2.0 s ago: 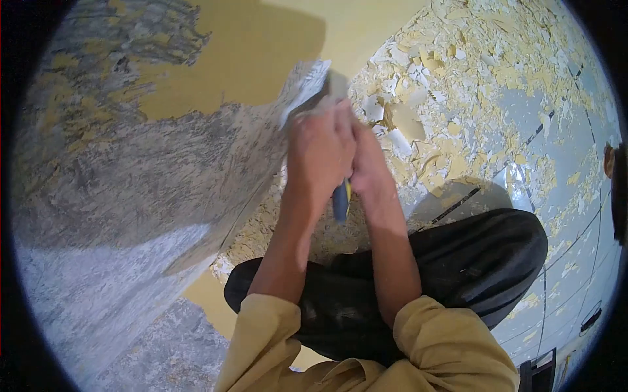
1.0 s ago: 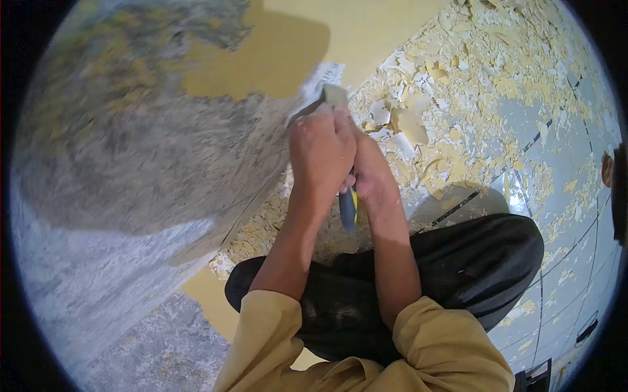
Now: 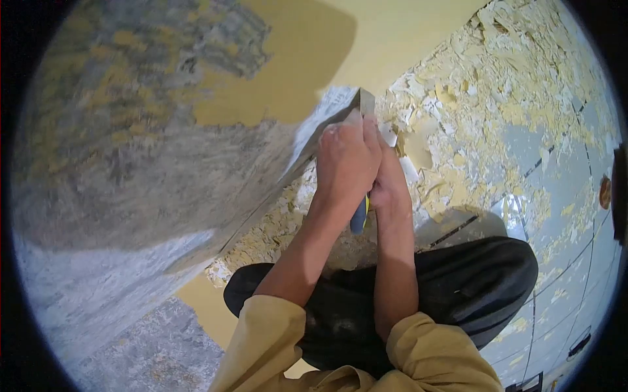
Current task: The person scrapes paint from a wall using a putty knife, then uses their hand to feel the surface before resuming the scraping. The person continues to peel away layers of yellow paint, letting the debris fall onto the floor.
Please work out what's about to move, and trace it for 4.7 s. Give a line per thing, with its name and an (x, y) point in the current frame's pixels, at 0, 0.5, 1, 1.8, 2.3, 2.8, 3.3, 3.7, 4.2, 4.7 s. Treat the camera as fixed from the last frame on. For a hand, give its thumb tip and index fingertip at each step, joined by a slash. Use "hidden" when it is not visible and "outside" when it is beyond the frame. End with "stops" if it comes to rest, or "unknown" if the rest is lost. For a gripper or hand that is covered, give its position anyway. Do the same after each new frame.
putty knife with grey and yellow handle: (363, 162) (343, 182) (336, 184) (341, 180) (341, 186) (343, 180) (345, 183) (348, 174) (350, 182) (348, 176)
left hand: (369, 113)/(360, 129) (346, 144)/(339, 160) (340, 144)/(325, 164) (345, 126)/(342, 137) (341, 135)/(335, 152) (340, 126)/(336, 139) (349, 137)/(340, 155) (351, 124)/(343, 142) (353, 132)/(341, 154) (353, 126)/(345, 152)
right hand: (374, 119)/(349, 131) (353, 142)/(328, 159) (346, 138)/(322, 168) (355, 123)/(325, 139) (352, 134)/(324, 158) (349, 127)/(321, 149) (355, 130)/(326, 156) (363, 114)/(330, 133) (359, 125)/(331, 159) (362, 125)/(335, 159)

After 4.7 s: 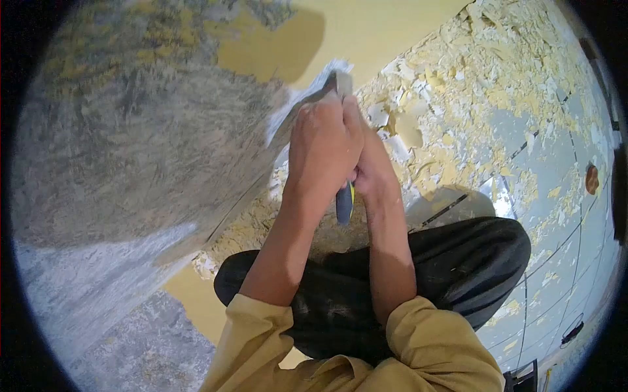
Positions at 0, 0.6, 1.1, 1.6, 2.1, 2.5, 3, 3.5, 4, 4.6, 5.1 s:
putty knife with grey and yellow handle: (344, 148) (344, 145) (344, 146) (349, 146) (345, 147) (347, 142) (343, 145) (344, 143) (355, 142) (349, 142) (358, 132)
left hand: (351, 98)/(342, 125) (348, 94)/(342, 116) (349, 97)/(341, 114) (362, 97)/(353, 106) (357, 104)/(348, 124) (358, 92)/(346, 102) (355, 94)/(341, 107) (358, 88)/(349, 79) (369, 90)/(359, 82) (362, 93)/(350, 72) (373, 89)/(363, 73)
right hand: (357, 99)/(331, 132) (349, 99)/(319, 112) (352, 98)/(321, 111) (365, 98)/(333, 113) (354, 99)/(322, 109) (361, 88)/(325, 98) (356, 92)/(322, 105) (362, 87)/(325, 92) (360, 87)/(332, 106) (360, 89)/(326, 100) (371, 84)/(337, 96)

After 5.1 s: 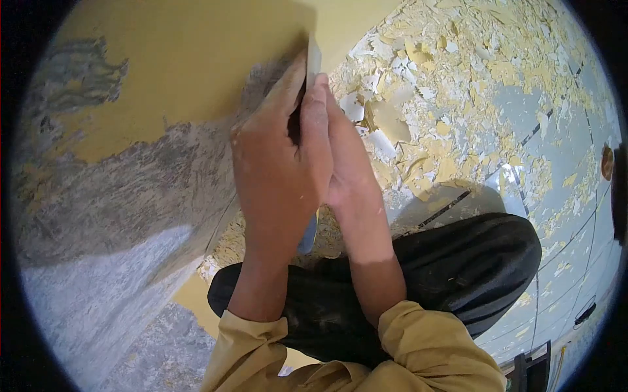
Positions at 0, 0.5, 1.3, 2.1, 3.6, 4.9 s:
putty knife with grey and yellow handle: (312, 147) (294, 168) (306, 165) (310, 156) (323, 164) (328, 155)
left hand: (317, 91)/(306, 69) (300, 120)/(293, 133) (312, 103)/(304, 110) (322, 101)/(309, 85) (318, 122)/(314, 134) (326, 108)/(321, 122)
right hand: (327, 78)/(283, 103) (305, 110)/(269, 130) (315, 97)/(280, 109) (325, 97)/(289, 106) (324, 103)/(300, 136) (332, 95)/(306, 123)

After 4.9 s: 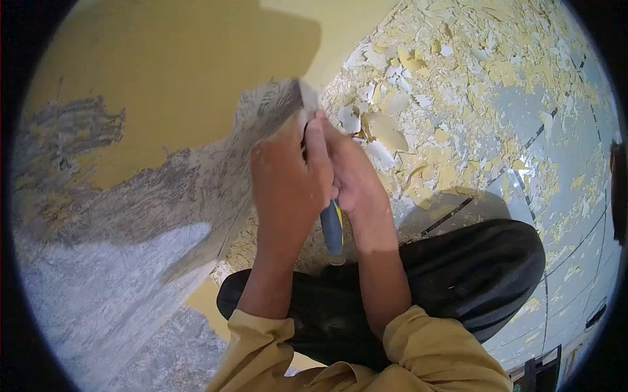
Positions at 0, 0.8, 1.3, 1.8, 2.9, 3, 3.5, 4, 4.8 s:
putty knife with grey and yellow handle: (323, 169) (321, 166) (316, 172) (313, 177) (309, 176) (310, 176) (306, 178) (312, 167) (313, 163)
left hand: (317, 125)/(314, 138) (309, 117)/(306, 128) (304, 129)/(305, 146) (298, 123)/(304, 142) (296, 127)/(301, 136) (295, 119)/(299, 128) (292, 116)/(296, 129) (301, 108)/(300, 125) (303, 108)/(298, 115)
right hand: (326, 110)/(301, 138) (316, 110)/(296, 125) (311, 116)/(295, 148) (316, 118)/(292, 153) (308, 116)/(282, 150) (308, 114)/(288, 149) (310, 117)/(287, 152) (316, 106)/(293, 138) (320, 103)/(287, 129)

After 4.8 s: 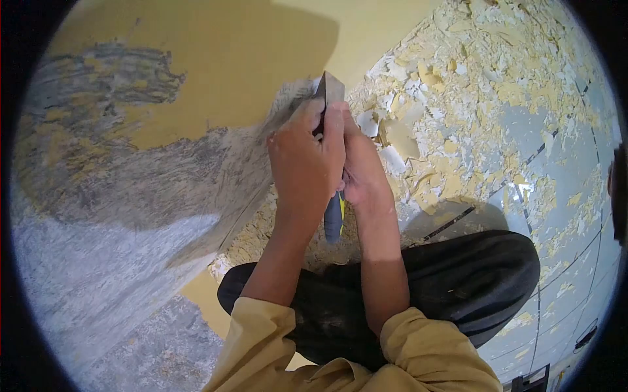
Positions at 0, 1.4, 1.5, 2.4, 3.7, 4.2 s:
left hand: (333, 107)/(326, 113) (339, 114)/(335, 118) (340, 114)/(336, 120) (328, 116)/(327, 130) (324, 115)/(319, 144) (331, 100)/(323, 116)
right hand: (344, 106)/(312, 126) (340, 110)/(329, 149) (341, 110)/(332, 150) (334, 115)/(314, 148) (338, 110)/(307, 143) (341, 103)/(316, 129)

